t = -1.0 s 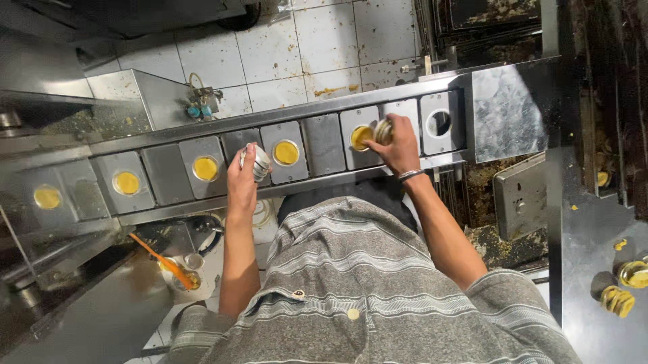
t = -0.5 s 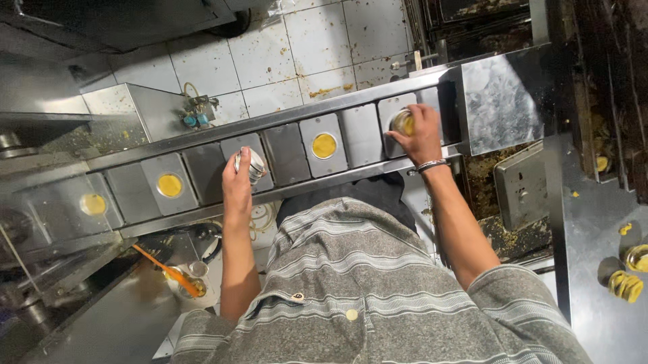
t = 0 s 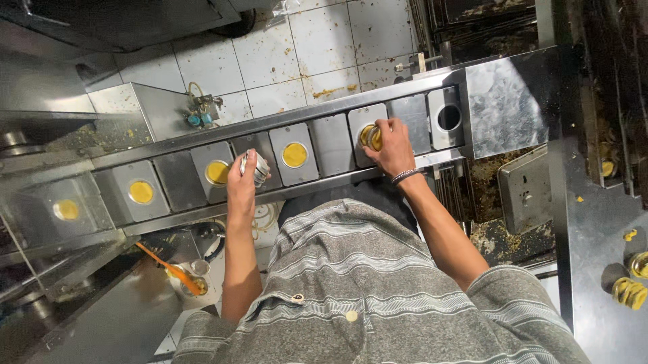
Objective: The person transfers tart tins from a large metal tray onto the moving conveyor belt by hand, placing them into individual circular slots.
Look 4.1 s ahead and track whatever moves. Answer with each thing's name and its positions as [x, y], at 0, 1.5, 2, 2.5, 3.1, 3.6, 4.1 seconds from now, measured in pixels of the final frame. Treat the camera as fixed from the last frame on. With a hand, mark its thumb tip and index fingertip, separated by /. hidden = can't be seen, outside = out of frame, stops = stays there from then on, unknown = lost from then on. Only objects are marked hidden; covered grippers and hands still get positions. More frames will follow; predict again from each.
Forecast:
stack of foil tart tins with yellow dough: [258, 169] [290, 144] [389, 126] [365, 134] [338, 142] [311, 148] [364, 132]
stack of foil tart tins with yellow dough: [372, 136] [410, 134] [488, 162] [509, 165] [445, 127] [400, 138] [474, 172]
left hand: [253, 157]/[257, 158] [278, 136]/[297, 129] [395, 147]/[403, 113] [371, 153]/[377, 121] [356, 161]/[340, 133] [332, 160]/[312, 135] [381, 157]/[373, 122]
right hand: [367, 155]/[378, 126] [410, 126]/[396, 132] [432, 159]/[432, 158] [433, 166]/[438, 163] [393, 147]/[413, 118] [378, 146]/[401, 119] [412, 167]/[433, 157]

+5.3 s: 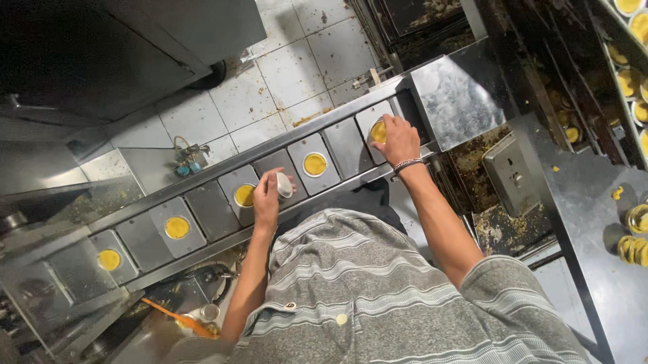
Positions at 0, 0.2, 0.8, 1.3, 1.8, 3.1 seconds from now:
stack of foil tart tins with yellow dough: [282, 185] [272, 183] [363, 132] [379, 135] [353, 148] hidden
stack of foil tart tins with yellow dough: [380, 131] [368, 135] [386, 147] [403, 158] [403, 158] hidden
left hand: [272, 177]/[284, 174] [257, 176]/[276, 175] [380, 139]/[372, 122] [380, 155]/[384, 125] [359, 164]/[360, 137] [442, 67]/[445, 56]
right hand: [373, 150]/[385, 118] [370, 157]/[379, 129] [406, 192]/[413, 182] [430, 236]/[437, 231] [440, 254]/[449, 250] outside

